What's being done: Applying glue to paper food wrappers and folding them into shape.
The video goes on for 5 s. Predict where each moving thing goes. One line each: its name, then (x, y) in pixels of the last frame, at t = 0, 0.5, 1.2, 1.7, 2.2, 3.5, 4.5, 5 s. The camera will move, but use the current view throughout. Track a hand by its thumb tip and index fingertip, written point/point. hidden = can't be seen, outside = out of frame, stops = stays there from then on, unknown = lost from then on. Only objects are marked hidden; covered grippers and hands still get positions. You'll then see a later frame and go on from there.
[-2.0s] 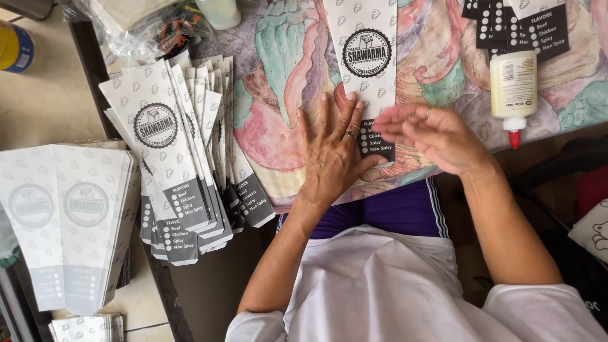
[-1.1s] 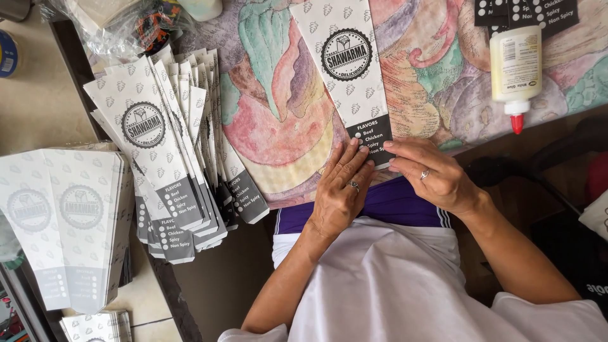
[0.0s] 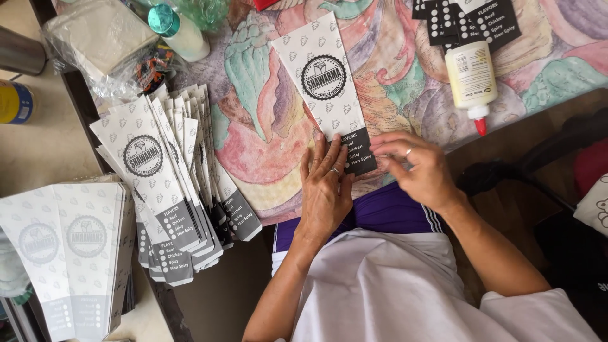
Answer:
folded shawarma paper wrapper: (329, 90) (388, 53) (376, 60) stops
stack of folded shawarma wrappers: (467, 15) (467, 15) outside outside (269, 3) (300, 147) (316, 150) (316, 168)
left hand: (352, 175)/(347, 147) (403, 140)/(401, 110) (396, 143)/(392, 117) (395, 143)/(391, 117) (299, 141)/(250, 117) (269, 161)/(204, 129) (277, 167)/(236, 152) (270, 180)/(223, 158)
right hand: (383, 154)/(376, 150) (470, 92)/(493, 77) outside outside (346, 53)/(347, 9) (386, 142)/(390, 92) (401, 143)/(401, 96) (401, 154)/(410, 117)

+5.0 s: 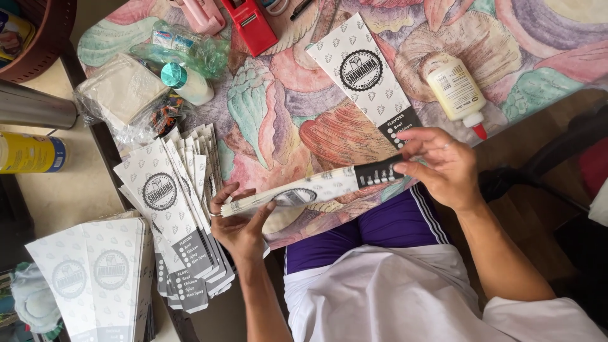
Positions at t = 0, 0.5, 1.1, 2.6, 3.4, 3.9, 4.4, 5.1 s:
stack of folded shawarma wrappers: (313, 188) (269, 274) (268, 294) (306, 181) outside hidden hidden hidden
glue bottle with red tip: (456, 91) (456, 91) (456, 91) (456, 91) (456, 91) (456, 91) (456, 91) (473, 82)
folded shawarma paper wrapper: (164, 204) (164, 204) (164, 204) (164, 204) (164, 204) (165, 202) (269, 156) (307, 128)
left hand: (277, 202)/(233, 185) (373, 277)/(367, 256) (331, 275)/(323, 278) (244, 215)/(218, 194) (197, 195)/(180, 186) (184, 219)/(167, 202) (289, 191)/(278, 161) (314, 159)/(304, 154)
right hand: (395, 169)/(399, 135) (388, 267)/(409, 228) (378, 276)/(379, 255) (396, 147)/(402, 133) (403, 14)/(415, 8) unknown

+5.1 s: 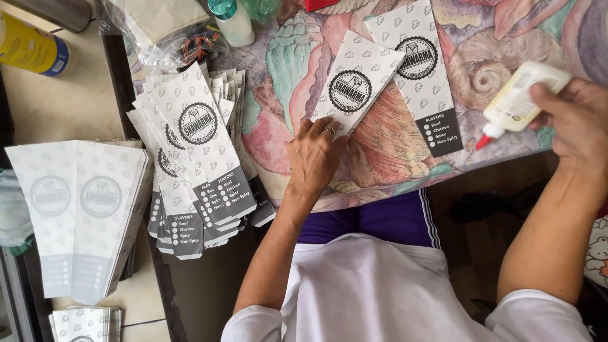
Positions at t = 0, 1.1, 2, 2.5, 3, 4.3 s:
glue bottle with red tip: (523, 99) (414, 69) (423, 101) (532, 85) stops
left hand: (343, 136)/(335, 128) (321, 118)/(316, 129) (325, 118)/(325, 127) (337, 144)/(342, 131) (349, 139)/(346, 138) (345, 175)/(341, 146)
right hand: (534, 83)/(535, 82) (416, 70)/(437, 58) (439, 98)/(439, 86) (535, 64)/(554, 48) (393, 75)/(388, 84) (357, 123)/(350, 116)

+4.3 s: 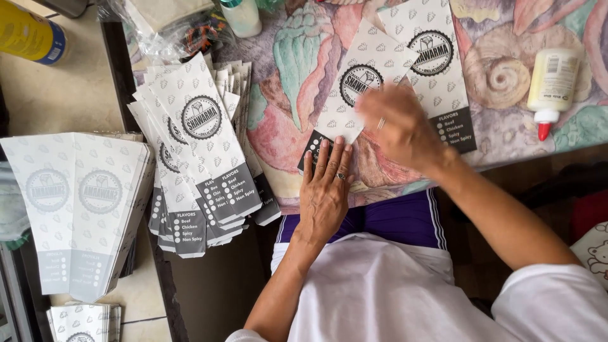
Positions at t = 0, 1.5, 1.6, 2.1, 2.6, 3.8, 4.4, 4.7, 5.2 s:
left hand: (352, 173)/(349, 144) (336, 171)/(336, 158) (339, 171)/(336, 158) (355, 176)/(344, 149) (337, 172)/(343, 149) (336, 87)/(343, 89) (340, 94)/(333, 100) (342, 88)/(325, 106) (337, 105)/(332, 103)
right hand: (367, 121)/(360, 112) (378, 125)/(372, 115) (378, 125)/(372, 115) (394, 103)/(396, 66) (358, 103)/(350, 114) (322, 143)/(337, 80) (320, 189)/(336, 118) (316, 170)/(318, 116) (310, 230)/(296, 181)

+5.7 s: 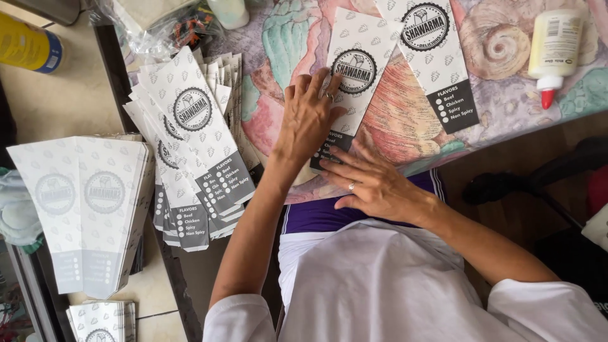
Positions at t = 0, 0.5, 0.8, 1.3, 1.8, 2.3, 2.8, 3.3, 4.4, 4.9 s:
folded shawarma paper wrapper: (431, 46) (431, 46) (431, 46) (431, 46) (431, 46) (434, 41) (498, 28) (497, 29) (493, 35) (493, 35)
folded shawarma paper wrapper: (350, 87) (367, 75) (357, 79) (356, 81) (355, 79) (382, 67) (447, 43) (448, 42) (439, 45) (439, 45)
folded shawarma paper wrapper: (199, 124) (199, 124) (199, 124) (199, 124) (199, 124) (199, 124) (199, 124) (199, 124) (339, 79) (340, 80)
left hand: (343, 107)/(341, 74) (360, 172)/(359, 161) (364, 171)/(365, 165) (366, 164)/(362, 162) (358, 162)/(363, 157) (388, 150)/(398, 122) (448, 133)/(460, 102) (453, 128)/(468, 101) (337, 141)/(346, 119) (379, 117)/(350, 105)
right hand: (334, 207)/(325, 176) (367, 175)/(366, 163) (373, 168)/(374, 162) (374, 159)/(378, 161) (380, 155)/(379, 153) (469, 121)/(461, 108) (515, 110)/(506, 97) (521, 111)/(512, 97) (378, 144)/(371, 140) (536, 66)/(549, 55)

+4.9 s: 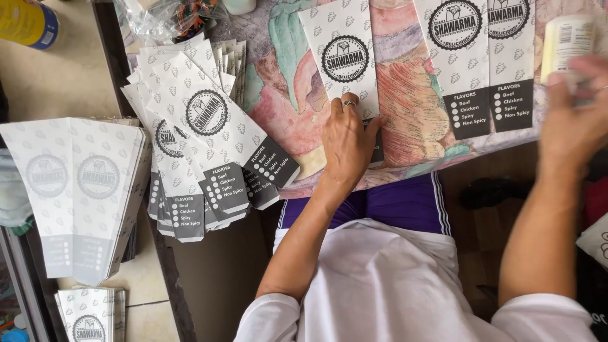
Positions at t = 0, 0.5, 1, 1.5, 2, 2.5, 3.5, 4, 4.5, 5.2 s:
glue bottle with red tip: (568, 52) (591, 51) (602, 27) outside outside outside (409, 124) (579, 57) outside hidden
folded shawarma paper wrapper: (348, 77) (345, 78) (349, 76) (348, 78) (346, 77) (347, 78) (349, 77) (347, 79) (357, 89) (354, 87)
left hand: (385, 118)/(356, 104) (388, 118)/(354, 89) (384, 87)/(355, 81) (348, 83)/(347, 93) (338, 81)/(341, 92) (341, 80)/(342, 90) (351, 75)/(347, 86) (372, 119)/(363, 89) (338, 128)/(337, 118) (312, 144)/(315, 139)
right hand: (549, 75)/(564, 64) (592, 38)/(594, 37) outside outside outside outside (405, 132)/(419, 111) outside/(589, 36) (604, 27)/(604, 15) (408, 81)/(403, 86)

